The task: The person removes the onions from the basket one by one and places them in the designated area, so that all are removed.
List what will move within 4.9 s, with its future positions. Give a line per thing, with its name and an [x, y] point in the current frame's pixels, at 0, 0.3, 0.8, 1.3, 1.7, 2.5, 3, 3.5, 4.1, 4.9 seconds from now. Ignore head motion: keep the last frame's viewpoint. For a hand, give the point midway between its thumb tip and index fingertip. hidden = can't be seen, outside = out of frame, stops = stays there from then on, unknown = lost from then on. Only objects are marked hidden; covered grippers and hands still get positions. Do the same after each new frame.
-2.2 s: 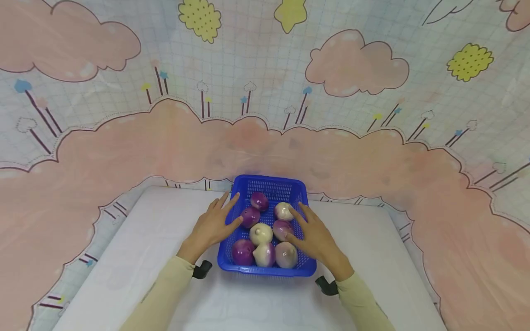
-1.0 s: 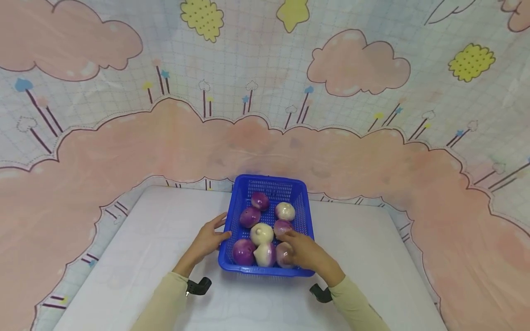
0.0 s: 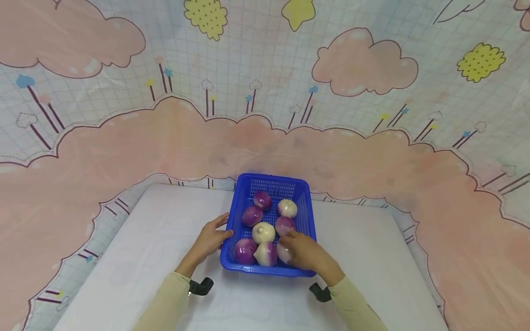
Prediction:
pale purple-white onion: [287, 252] [287, 248] [289, 238] [300, 224] [313, 207] [326, 207] [325, 213] stops
right hand: [276, 249] [277, 246] [282, 237] [293, 223] [306, 208] [320, 205] [320, 210] [317, 211] [321, 209] [296, 214]

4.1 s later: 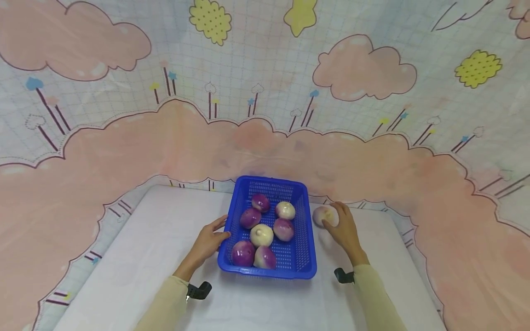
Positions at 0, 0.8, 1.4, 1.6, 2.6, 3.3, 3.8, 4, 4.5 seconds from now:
white and purple onion: [265, 258] [265, 258] [265, 258] [265, 258] [265, 257] [271, 256] [272, 255] [275, 250] [286, 236]
right hand: [321, 212] [297, 216] [268, 235] [263, 239] [256, 255] [265, 253] [266, 251] [270, 245] [283, 235]

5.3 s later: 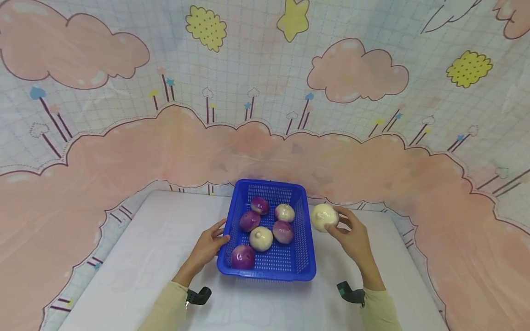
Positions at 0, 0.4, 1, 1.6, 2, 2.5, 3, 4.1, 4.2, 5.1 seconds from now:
white and purple onion: [324, 218] [340, 216] [348, 216] [348, 218] stops
right hand: [324, 217] [340, 215] [349, 216] [349, 219] [348, 221] [346, 220] [349, 221] [341, 215] [336, 214] [297, 213]

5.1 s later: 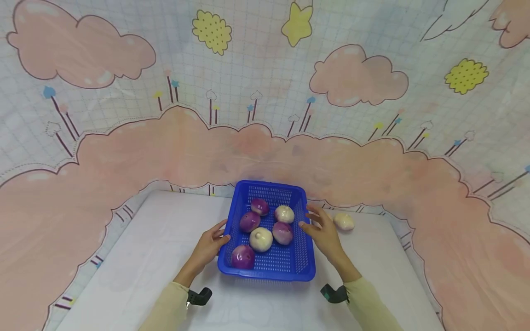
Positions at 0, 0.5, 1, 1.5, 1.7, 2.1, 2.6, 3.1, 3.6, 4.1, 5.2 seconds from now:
pink and white onion: [282, 234] [282, 234] [282, 232] [282, 231] [282, 231] [282, 233] [281, 233] [282, 228] [283, 224] [290, 221] [318, 222]
right hand: [297, 214] [280, 219] [273, 225] [271, 231] [270, 232] [271, 233] [273, 231] [275, 224] [280, 217] [289, 216] [320, 222]

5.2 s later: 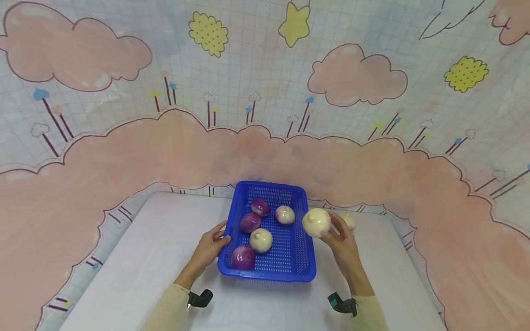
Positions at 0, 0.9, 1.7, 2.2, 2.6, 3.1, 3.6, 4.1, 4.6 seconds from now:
pink and white onion: [316, 222] [328, 231] [325, 237] stops
right hand: [319, 222] [328, 231] [326, 235] [327, 241] [332, 241] [336, 229] [323, 220] [302, 219] [279, 224]

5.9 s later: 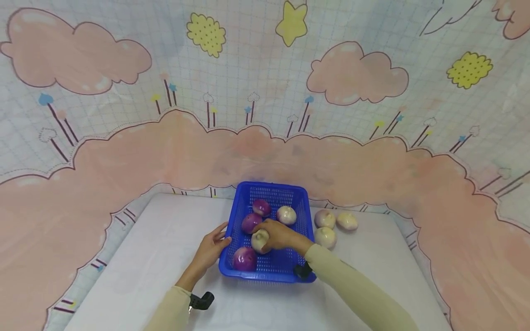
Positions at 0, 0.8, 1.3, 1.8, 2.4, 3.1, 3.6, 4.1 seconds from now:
white-topped purple onion: [262, 242] [264, 241] [265, 239] [269, 234] [281, 226] [289, 226] [303, 221] [324, 223]
right hand: [253, 242] [257, 242] [258, 239] [263, 234] [276, 226] [286, 225] [300, 222] [320, 223]

